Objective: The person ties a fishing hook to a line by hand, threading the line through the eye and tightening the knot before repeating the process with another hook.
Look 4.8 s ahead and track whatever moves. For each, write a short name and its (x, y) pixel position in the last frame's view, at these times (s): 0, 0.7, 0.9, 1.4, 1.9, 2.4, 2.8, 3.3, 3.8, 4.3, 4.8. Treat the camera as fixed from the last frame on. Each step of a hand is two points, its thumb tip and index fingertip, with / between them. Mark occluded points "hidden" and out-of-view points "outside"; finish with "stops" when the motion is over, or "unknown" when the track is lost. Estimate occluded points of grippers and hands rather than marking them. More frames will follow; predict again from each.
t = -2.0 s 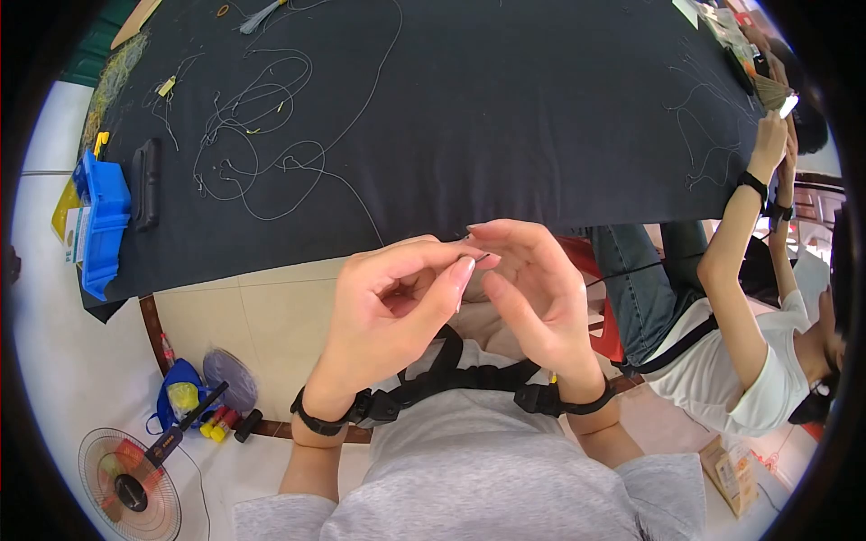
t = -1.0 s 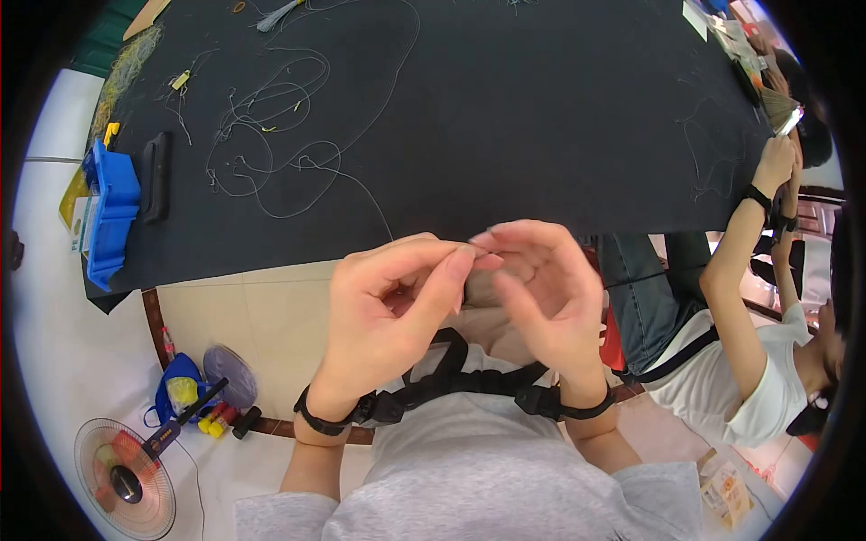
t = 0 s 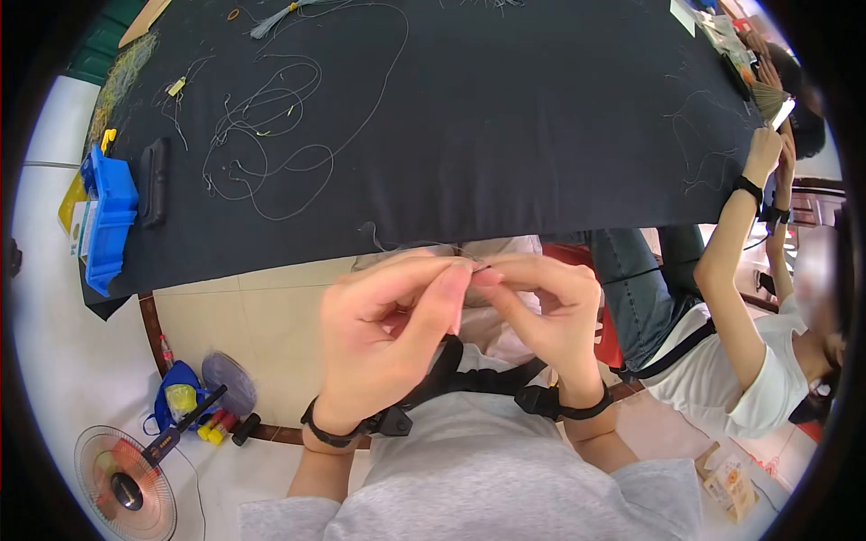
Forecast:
small dark fishing hook: (479, 268) (440, 273) (424, 274) (443, 247) (473, 279) (435, 290) (431, 289) (467, 295) (462, 300) (446, 297) (462, 290)
thin grey fishing line: (422, 245) (544, 234) (551, 234) (454, 246) (480, 272) (539, 276) (488, 300) (492, 297) (489, 304) (493, 306) (477, 300)
left hand: (459, 278)/(480, 269) (427, 279)/(443, 276) (408, 281)/(425, 282) (428, 253)/(446, 255) (453, 288)/(471, 279) (421, 295)/(437, 295) (418, 295)/(433, 292) (452, 299)/(465, 298) (448, 300)/(464, 302) (433, 295)/(448, 300) (449, 292)/(461, 294)
right hand: (485, 285)/(480, 272) (595, 219)/(599, 196) (615, 216)/(620, 194) (549, 279)/(515, 281) (495, 258)/(440, 271) (587, 252)/(563, 308) (584, 268)/(575, 313) (525, 306)/(536, 327) (522, 286)/(531, 303) (551, 258)/(543, 286) (500, 297)/(514, 307)

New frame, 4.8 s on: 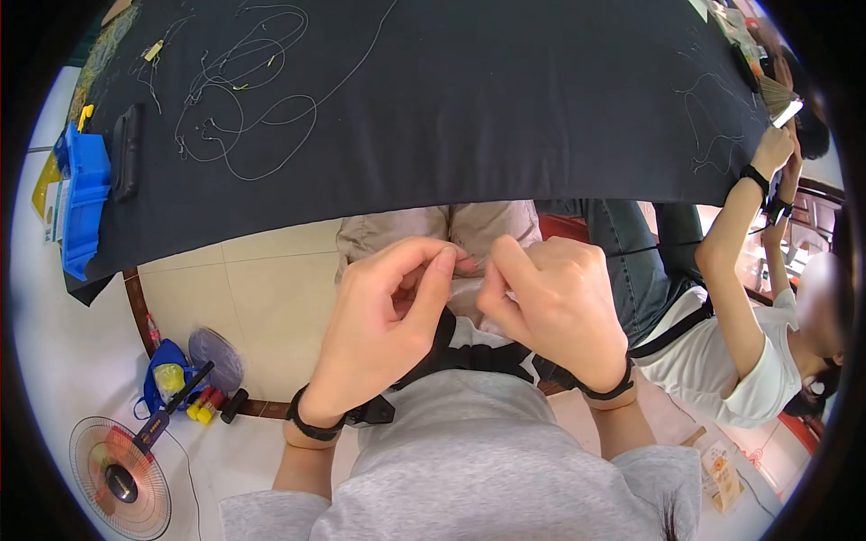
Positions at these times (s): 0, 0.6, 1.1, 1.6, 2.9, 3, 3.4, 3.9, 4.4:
thin grey fishing line: (479, 270) (474, 260) (473, 261) (487, 254) (475, 255) (478, 255) (489, 250) (475, 259) (474, 260)
right hand: (504, 267)/(520, 280) (475, 270)/(508, 280) (474, 267)/(507, 279) (503, 270)/(512, 276) (495, 268)/(500, 262) (502, 267)/(499, 252) (511, 260)/(510, 247) (491, 268)/(493, 256) (491, 266)/(489, 250)

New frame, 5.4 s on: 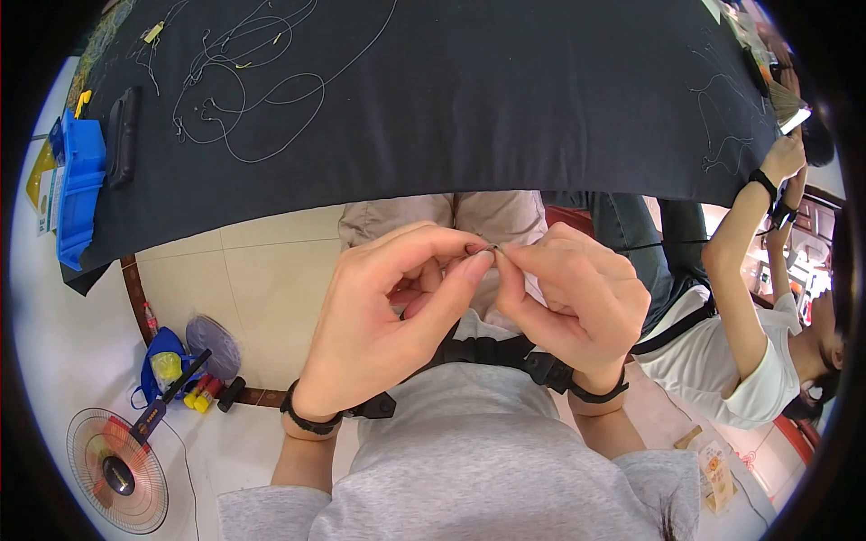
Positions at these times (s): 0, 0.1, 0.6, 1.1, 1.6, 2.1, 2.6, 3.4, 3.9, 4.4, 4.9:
small dark fishing hook: (489, 248) (489, 248) (488, 252) (486, 274) (489, 300) (463, 269) (450, 252) (462, 258) (470, 278) (485, 301) (479, 290)
thin grey fishing line: (497, 249) (497, 250) (496, 256) (489, 251) (468, 273) (482, 272) (473, 272) (467, 279) (485, 266) (481, 278) (476, 282)
left hand: (474, 270)/(475, 254) (475, 268)/(476, 256) (469, 268)/(475, 259) (469, 284)/(481, 281) (464, 306)/(484, 302) (449, 275)/(465, 274) (432, 263)/(445, 254) (446, 269)/(459, 257) (448, 290)/(456, 283) (459, 312)/(471, 310) (454, 302)/(471, 295)
right hand: (508, 264)/(518, 253) (507, 265)/(517, 255) (514, 267)/(518, 255) (508, 240)/(505, 225) (471, 267)/(459, 251) (463, 291)/(446, 287) (486, 300)/(473, 288) (476, 313)/(477, 297) (506, 259)/(508, 254) (492, 253)/(485, 244) (456, 274)/(447, 270)

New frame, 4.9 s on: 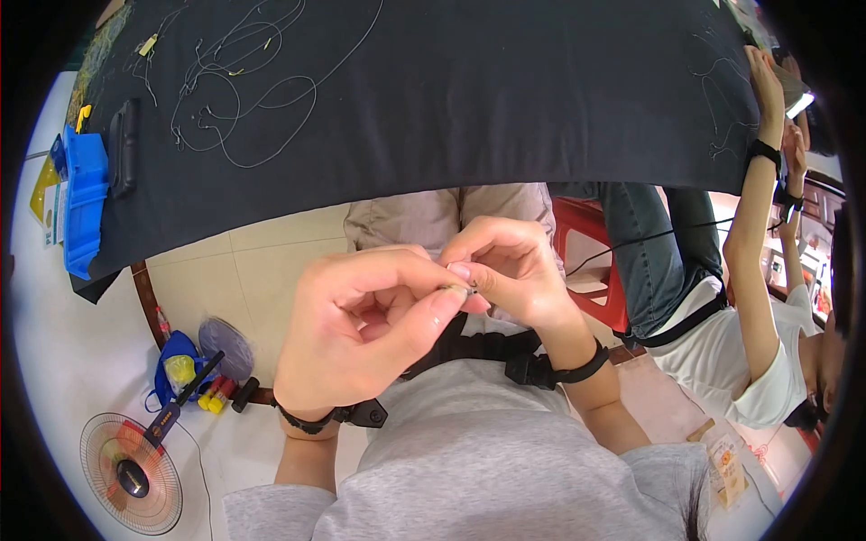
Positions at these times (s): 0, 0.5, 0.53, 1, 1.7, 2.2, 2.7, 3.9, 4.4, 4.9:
small dark fishing hook: (471, 289) (424, 242) (421, 241) (433, 235) (444, 234) (458, 249) (468, 254) (437, 231) (444, 222) (465, 247)
thin grey fishing line: (470, 280) (451, 271) (453, 270) (451, 257) (449, 244) (446, 239) (457, 241) (468, 257) (449, 246) (466, 236)
left hand: (446, 302)/(463, 295) (406, 246)/(424, 242) (403, 246)/(422, 242) (417, 244)/(432, 239) (434, 248)/(440, 237) (445, 265)/(447, 259) (446, 270)/(457, 261) (421, 243)/(435, 238) (432, 236)/(441, 228) (441, 261)/(448, 254)
right hand: (450, 272)/(441, 268) (461, 293)/(459, 288) (464, 295)/(462, 288) (473, 272)/(476, 249) (477, 300)/(462, 251) (479, 239)/(467, 227) (470, 228)/(468, 218) (475, 284)/(479, 271) (477, 274)/(468, 260) (491, 233)/(482, 222)

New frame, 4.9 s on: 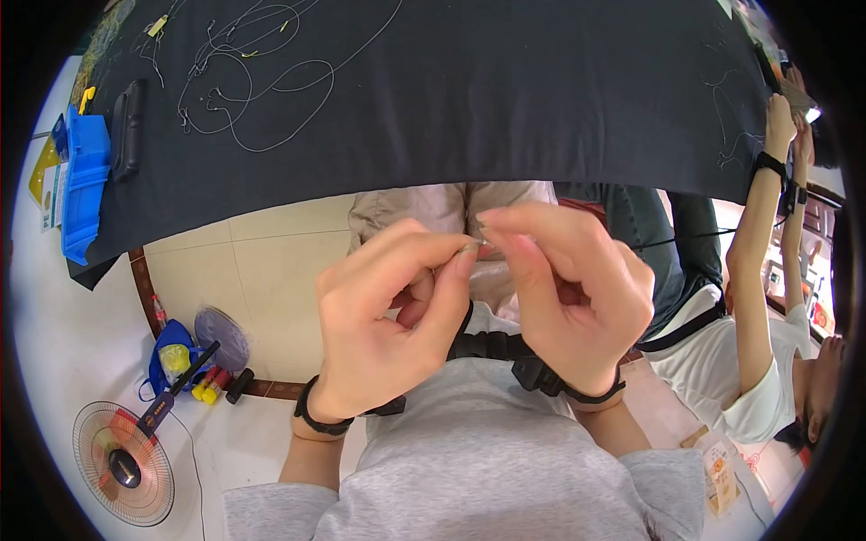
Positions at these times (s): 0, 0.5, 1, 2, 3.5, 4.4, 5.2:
small dark fishing hook: (480, 243) (490, 263) (483, 266) (506, 329) (455, 225) (493, 270) (457, 249)
thin grey fishing line: (483, 233) (482, 244) (476, 258) (490, 304) (456, 256) (482, 250) (455, 262)
left hand: (455, 257)/(463, 250) (465, 274)/(478, 266) (460, 278)/(478, 269) (477, 332)/(492, 331) (445, 237)/(454, 231) (467, 280)/(478, 276) (441, 262)/(455, 255)
right hand: (509, 230)/(503, 218) (487, 221)/(484, 207) (475, 267)/(473, 262) (479, 280)/(475, 273) (481, 275)/(480, 256) (487, 226)/(484, 214) (465, 269)/(461, 269)

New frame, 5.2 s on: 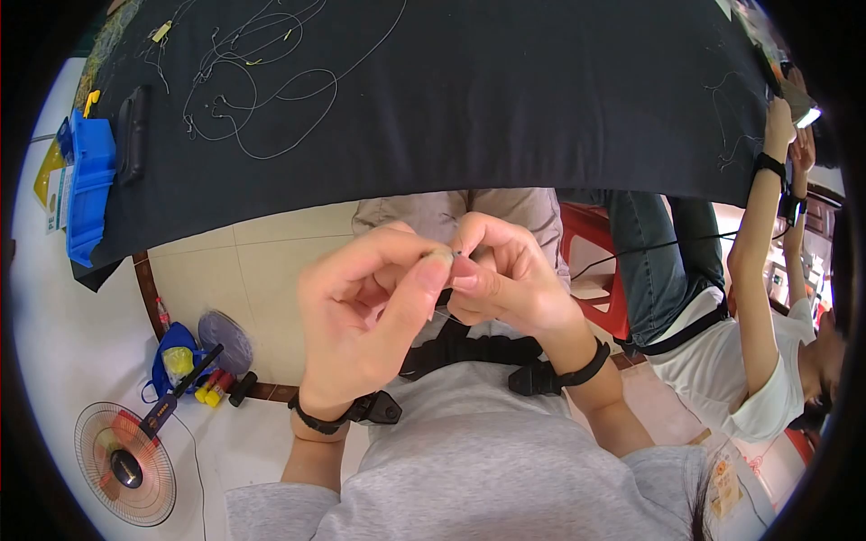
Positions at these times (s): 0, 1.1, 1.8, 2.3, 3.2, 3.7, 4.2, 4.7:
small dark fishing hook: (455, 256) (456, 239) (495, 278) (495, 294) (450, 224) (459, 226) (487, 258) (499, 279)
thin grey fishing line: (453, 268) (467, 269) (481, 255) (476, 268) (472, 260) (465, 264) (492, 263) (483, 254)
left hand: (438, 269)/(452, 262) (446, 250)/(455, 238) (471, 285)/(485, 280) (466, 304)/(477, 298) (437, 241)/(449, 233) (443, 243)/(457, 226) (467, 270)/(479, 260) (474, 286)/(490, 276)
right hand: (463, 275)/(460, 275) (479, 296)/(485, 285) (486, 223)/(483, 215) (474, 247)/(473, 242) (483, 292)/(496, 285) (474, 300)/(479, 289) (510, 256)/(506, 242) (484, 225)/(482, 215)

